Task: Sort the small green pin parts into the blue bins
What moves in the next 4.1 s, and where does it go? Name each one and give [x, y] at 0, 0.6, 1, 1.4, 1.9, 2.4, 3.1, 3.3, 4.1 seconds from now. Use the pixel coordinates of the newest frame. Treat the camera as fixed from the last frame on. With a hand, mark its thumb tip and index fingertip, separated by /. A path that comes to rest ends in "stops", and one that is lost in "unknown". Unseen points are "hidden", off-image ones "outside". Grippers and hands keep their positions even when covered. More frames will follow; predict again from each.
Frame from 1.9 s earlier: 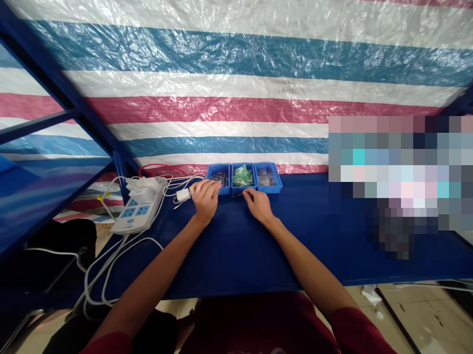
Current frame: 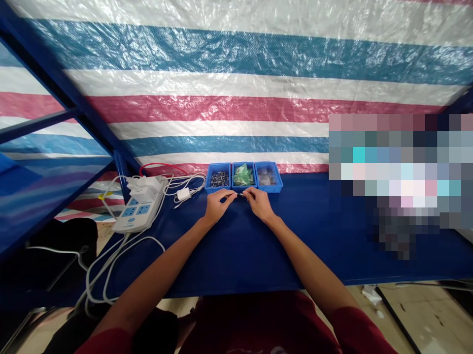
bunch of clear small bags: [267, 176] [267, 176] [267, 176] [267, 176] [265, 180] [266, 180] [266, 177] [265, 163] [233, 210]
left hand: [236, 195]/[236, 196] [227, 188]/[227, 180] [239, 199]/[242, 187] [241, 199]/[243, 187] [239, 198]/[243, 186] [238, 198]/[243, 186] [234, 193]/[240, 189] [227, 189]/[232, 186] [222, 188]/[227, 186]
right hand: [244, 191]/[243, 198] [244, 194]/[241, 197] [256, 185]/[250, 184] [272, 178]/[261, 170] [268, 185]/[257, 177] [264, 186]/[258, 176] [266, 174]/[261, 170] [263, 163]/[259, 157] [229, 218]/[232, 194]

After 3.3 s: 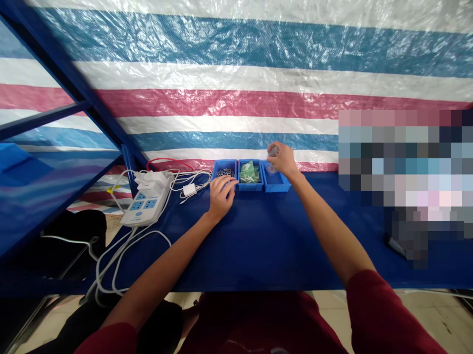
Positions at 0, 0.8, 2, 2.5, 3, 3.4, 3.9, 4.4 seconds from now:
bunch of clear small bags: [273, 160] [239, 206] [252, 208] stops
large bunch of green pin bags: [250, 172] [250, 172] [247, 174] [248, 176] [248, 175] [247, 173] [249, 163] [250, 204]
left hand: [233, 185]/[239, 183] [229, 184]/[234, 183] [253, 215]/[258, 198] [253, 215]/[256, 198] [253, 215]/[256, 198] [253, 214]/[256, 198] [246, 200]/[247, 193] [222, 184]/[225, 180]
right hand: [271, 160]/[267, 153] [234, 214]/[238, 191] [247, 183]/[243, 168] [248, 184]/[242, 171] [247, 182]/[244, 172] [246, 179]/[243, 172] [249, 165]/[247, 156] [250, 208]/[246, 192]

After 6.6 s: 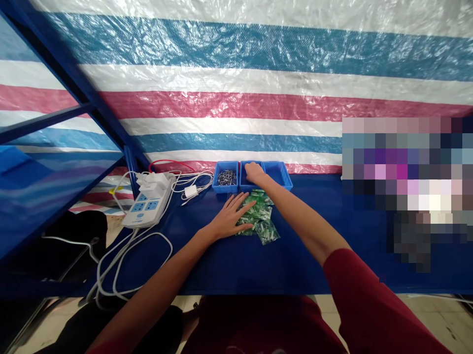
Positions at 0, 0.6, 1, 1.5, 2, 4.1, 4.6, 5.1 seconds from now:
blue plastic bin: [227, 177] [227, 177] [227, 177] [227, 177] [227, 177] [247, 186] [263, 174] [262, 172]
large bunch of green pin bags: [259, 216] [255, 219] [253, 216] [252, 216] [259, 226] stops
bunch of metal screws: [227, 177] [227, 177] [227, 177] [227, 177] [227, 177] hidden [255, 213] [255, 213]

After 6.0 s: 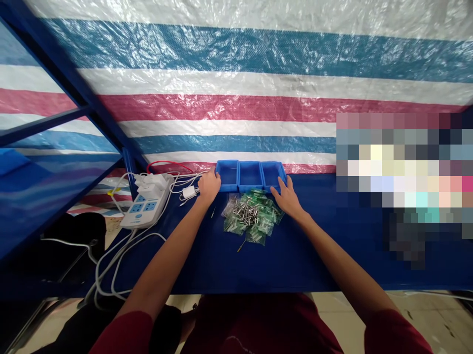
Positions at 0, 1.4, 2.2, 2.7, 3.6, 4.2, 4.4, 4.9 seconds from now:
bunch of metal screws: [245, 211] [246, 214] [257, 201] [255, 206] [251, 225] [251, 220] stops
small bag of green pins: hidden hidden hidden hidden hidden hidden [265, 196] [252, 181]
left hand: [215, 174]/[213, 169] [238, 243]/[234, 208] [244, 238]/[244, 203] [245, 233]/[245, 201] [249, 235]/[254, 204] [248, 242]/[254, 206] [251, 236]/[256, 205] [251, 186]/[247, 174]
right hand: [271, 187]/[277, 178] [240, 246]/[240, 212] [250, 232]/[252, 202] [250, 225]/[253, 198] [256, 232]/[258, 202] [263, 204]/[263, 193] [266, 194]/[264, 191] [261, 180]/[261, 180]

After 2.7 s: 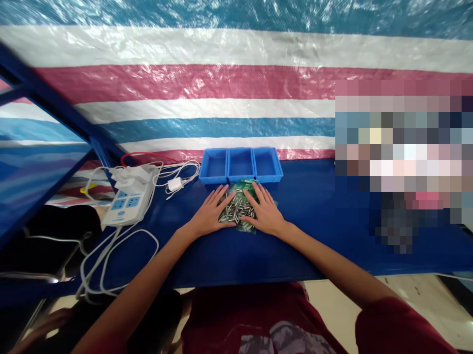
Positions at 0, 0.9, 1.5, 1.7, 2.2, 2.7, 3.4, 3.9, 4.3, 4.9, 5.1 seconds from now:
large bunch of green pin bags: [241, 205] [239, 214] stops
bunch of metal screws: [237, 209] [234, 229] stops
small bag of green pins: hidden hidden hidden [256, 188] [239, 174] [237, 178] [241, 175] [242, 183] stops
left hand: [235, 226]/[235, 193] [238, 228]/[244, 197] [238, 236]/[243, 199] [240, 229]/[245, 198] [238, 179]/[235, 165] [239, 178]/[236, 187] [243, 180]/[239, 182] [237, 184]/[239, 179] [237, 182]/[234, 178] [233, 179]/[235, 180] [241, 186]/[237, 184]
right hand: [239, 217]/[243, 190] [246, 225]/[248, 194] [254, 197]/[253, 184] [257, 184]/[255, 181] [250, 172]/[250, 172] [248, 175]/[244, 173] [247, 174]/[246, 176] [248, 184]/[245, 183] [250, 186]/[241, 180] [247, 187]/[243, 185] [247, 183]/[245, 183]

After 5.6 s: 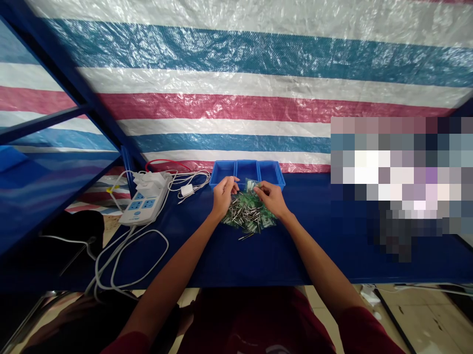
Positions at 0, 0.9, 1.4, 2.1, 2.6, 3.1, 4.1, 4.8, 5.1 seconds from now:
small bag of green pins: [251, 186] [247, 173] stops
small bag of green pins: hidden [258, 194] [249, 183] [249, 184] [248, 187] [246, 185] [251, 187] stops
left hand: [232, 177]/[239, 182] [241, 178]/[244, 183] [246, 187]/[245, 189] [248, 191]/[245, 193] [243, 186]/[246, 187] [247, 190]/[242, 181] [252, 196]/[251, 186] [245, 188]/[247, 187] [249, 192]/[248, 184]
right hand: [253, 188]/[257, 194] [260, 196]/[258, 194] [255, 182]/[252, 183] [252, 189]/[251, 188] [254, 188]/[250, 189] [257, 190]/[247, 186] [258, 186]/[254, 186] [253, 190]/[249, 189] [254, 187]/[254, 184]

